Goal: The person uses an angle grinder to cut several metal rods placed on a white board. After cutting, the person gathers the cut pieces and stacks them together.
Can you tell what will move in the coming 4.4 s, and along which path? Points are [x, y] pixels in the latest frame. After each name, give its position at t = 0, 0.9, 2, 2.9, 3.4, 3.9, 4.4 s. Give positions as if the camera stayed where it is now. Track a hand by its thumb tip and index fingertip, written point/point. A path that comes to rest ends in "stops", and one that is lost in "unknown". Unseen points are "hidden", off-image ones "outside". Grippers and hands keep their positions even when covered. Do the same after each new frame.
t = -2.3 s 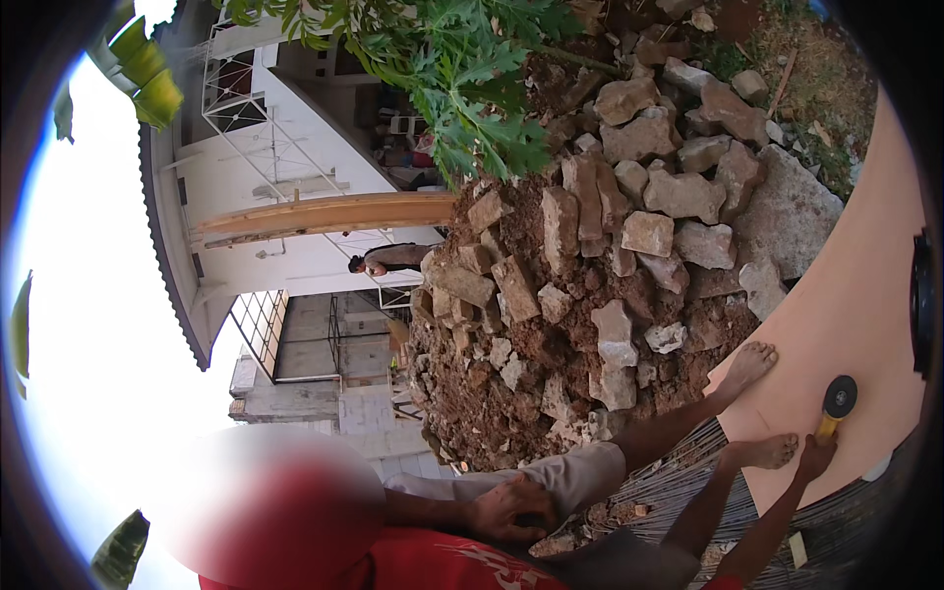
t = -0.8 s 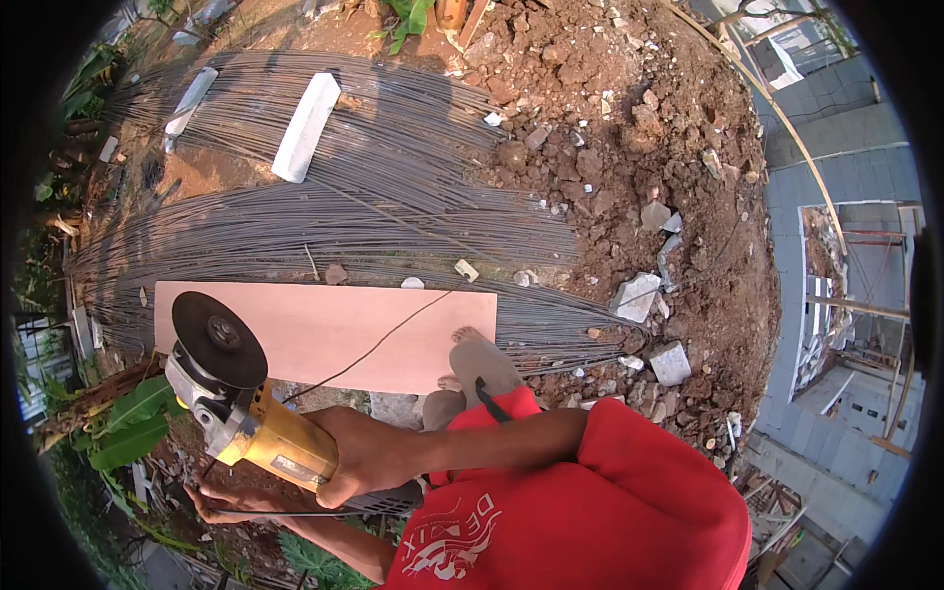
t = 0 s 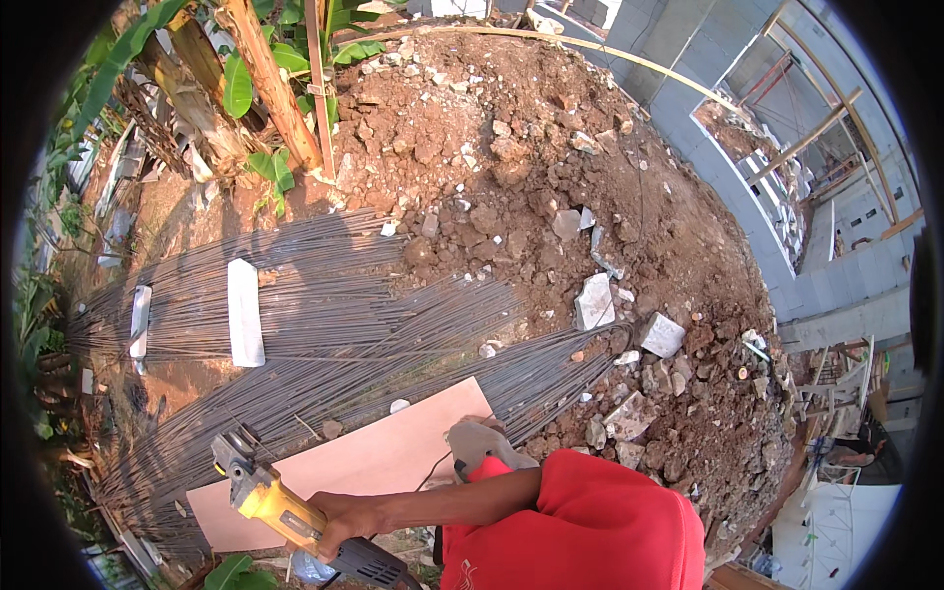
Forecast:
yellow angle grinder: [285, 512] outside hidden [84, 448] [77, 406] [77, 363] [124, 341]
cream extension socket with black cord: hidden [407, 477] hidden [169, 451] [165, 400] [165, 364] [175, 343]
right hand: [324, 556]/[305, 547] outside unknown

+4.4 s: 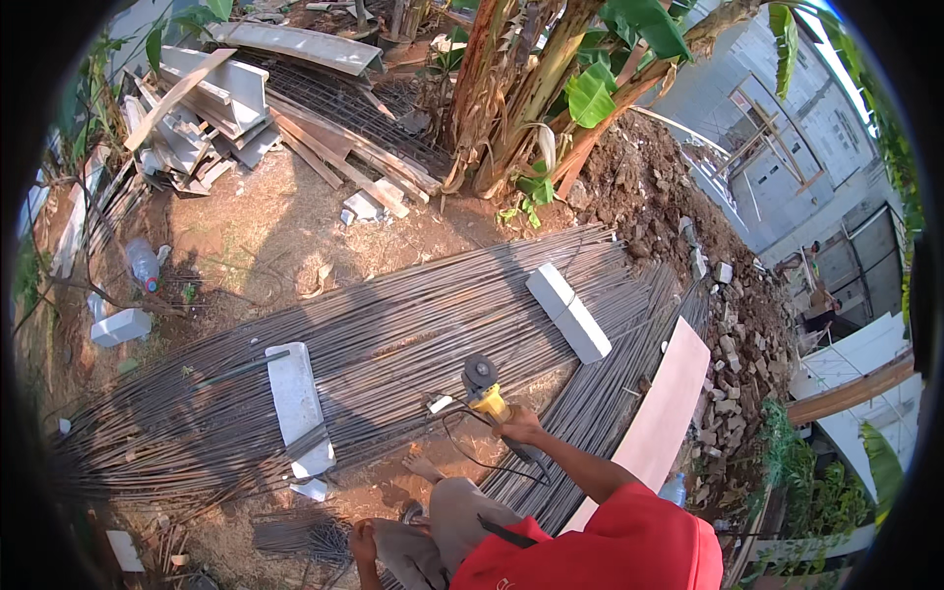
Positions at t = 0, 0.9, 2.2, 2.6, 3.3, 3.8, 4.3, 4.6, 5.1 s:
yellow angle grinder: [491, 403] [440, 468] [430, 425] [425, 433] [421, 439] [419, 443] [419, 446] [428, 448] [408, 445]
white board with broken corner: [299, 409] [299, 409] [299, 409] [299, 409] [299, 409] [319, 409] stops
long rusty metal rod: hidden hidden [235, 431] [230, 414] [281, 444] [299, 448] [296, 443] [323, 401] [317, 414]
small bunch of metal rods: [243, 479] [243, 479] [232, 429] [227, 413] [243, 415] stops
left hand: [367, 519]/[369, 521] [327, 520]/[323, 517] [229, 438]/[225, 425] [229, 421]/[222, 408] [281, 457]/[273, 454] [323, 463]/[323, 455] [265, 465]/[257, 462] [305, 430]/[296, 419] [340, 451]/[332, 439]
right hand: [493, 428]/[505, 413] [441, 484]/[448, 472] [411, 439]/[417, 426] [410, 446]/[419, 433] [412, 460]/[423, 444] [411, 460]/[416, 449] [410, 461]/[415, 452] [418, 462]/[424, 454] [399, 459]/[406, 446]

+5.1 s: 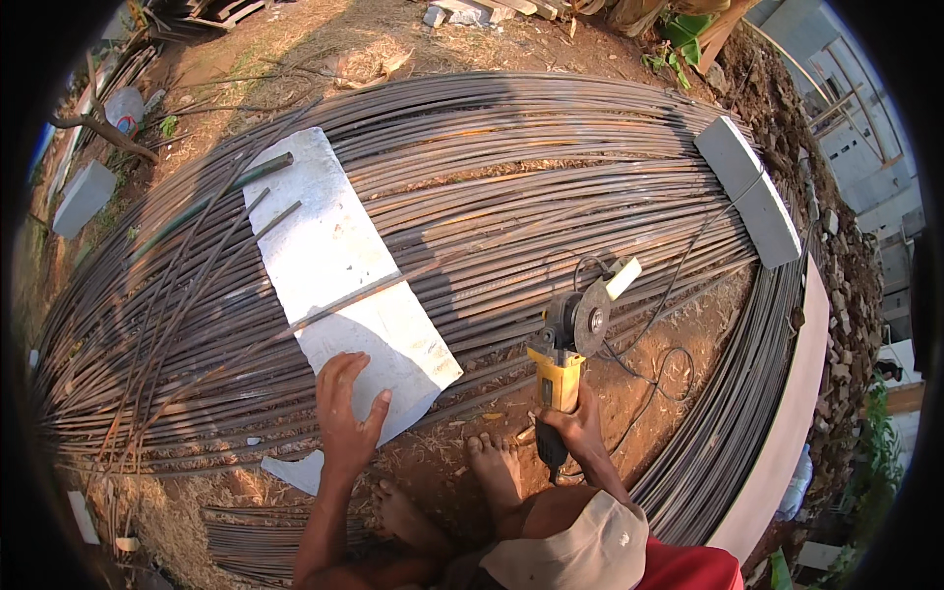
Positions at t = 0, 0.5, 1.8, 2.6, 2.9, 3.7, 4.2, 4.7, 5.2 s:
yellow angle grinder: [559, 376] [531, 360] [603, 339] [615, 337] [611, 342] [500, 310] [496, 303] [470, 293] [485, 301]
long rusty metal rod: [351, 298] [351, 298] [351, 298] [317, 317] [334, 311] [330, 318] [331, 313] [329, 306] [335, 312]
left hand: [384, 393]/[363, 359] [523, 449]/[506, 397] [526, 428]/[512, 412] [223, 377]/[212, 381] [262, 367]/[244, 371] [268, 355]/[236, 376] [296, 338]/[264, 360] [295, 336]/[285, 333] [299, 338]/[291, 334]
right hand: [539, 412]/[548, 380] [516, 399]/[514, 360] [577, 343]/[574, 339] [592, 365]/[601, 344] [585, 377]/[597, 342] [494, 355]/[515, 306] [488, 348]/[504, 298] [466, 342]/[487, 290] [476, 343]/[493, 297]

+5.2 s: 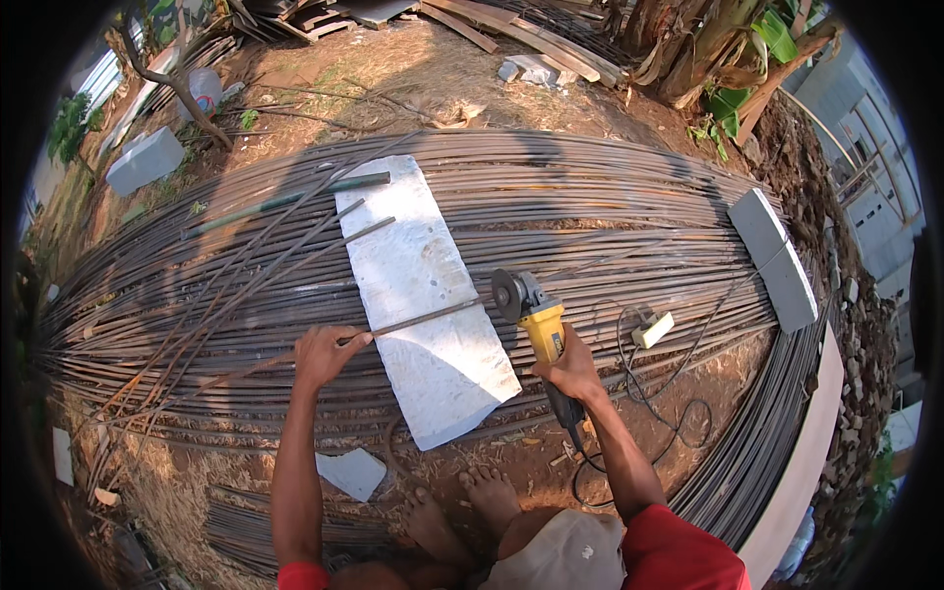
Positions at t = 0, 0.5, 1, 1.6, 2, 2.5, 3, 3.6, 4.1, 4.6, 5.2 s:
yellow angle grinder: [544, 333] [548, 333] [547, 340] [545, 332] [547, 328] [549, 318] [552, 312] [551, 308] [550, 312] stops
left hand: [371, 339]/[359, 336] [374, 337]/[362, 335] [346, 349]/[330, 350] [356, 344]/[342, 343] [363, 342]/[344, 341] [368, 341]/[343, 338] [371, 336]/[348, 332] stops
right hand: [533, 368]/[550, 331] [537, 368]/[555, 332] [537, 376]/[555, 333] [534, 370]/[550, 333] [536, 366]/[550, 330] [537, 354]/[553, 317] [541, 349]/[551, 319] [541, 344]/[550, 312] [542, 346]/[552, 319] stops

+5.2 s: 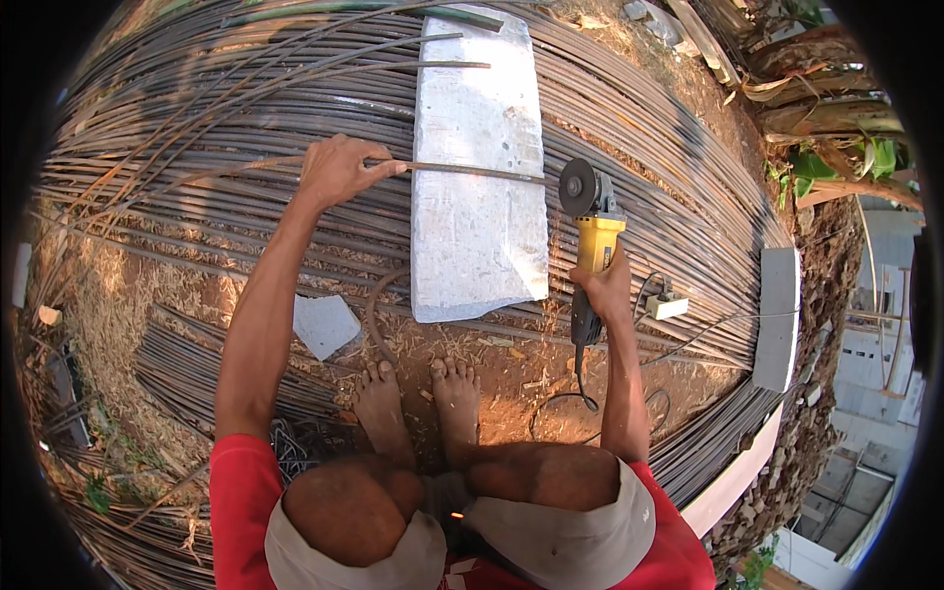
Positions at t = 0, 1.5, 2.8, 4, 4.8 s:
yellow angle grinder: [597, 242] [595, 237] [658, 347] [634, 347] [609, 286]
long rusty metal rod: [422, 167] [421, 166] [462, 165] [444, 138] [436, 141]
left hand: [405, 172]/[378, 161] [404, 173]/[379, 162] [391, 157]/[378, 126] [364, 121]/[336, 116] [369, 130]/[345, 124]
right hand: [574, 270]/[595, 244] [572, 265]/[590, 246] [635, 366]/[653, 339] [608, 362]/[635, 339] [586, 312]/[608, 284]

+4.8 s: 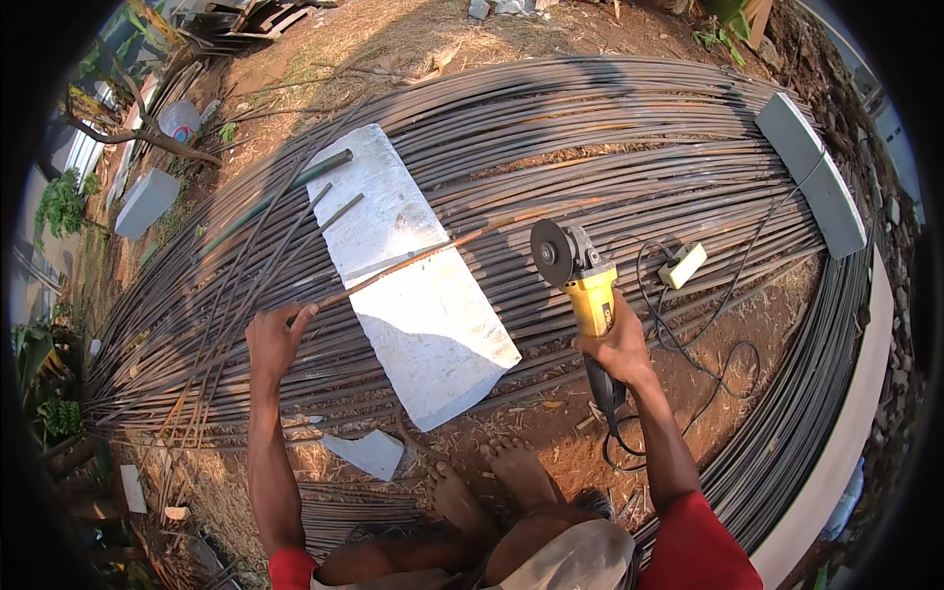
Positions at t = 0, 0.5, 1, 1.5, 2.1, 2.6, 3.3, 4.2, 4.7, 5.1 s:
yellow angle grinder: [593, 301] [525, 266] [527, 264] [531, 261] [543, 258] [538, 248] [543, 252] stops
long rusty metal rod: [372, 279] [360, 289] [364, 290] [372, 303] stops
left hand: [315, 309]/[302, 311] [320, 310]/[304, 319] [325, 309]/[310, 319] [341, 323]/[332, 326] [347, 322]/[337, 326] stops
right hand: [580, 341]/[595, 296] [521, 306]/[537, 268] [520, 305]/[533, 263] [525, 301]/[535, 260] [537, 298]/[543, 260] [534, 289]/[541, 252] [538, 292]/[545, 258] stops

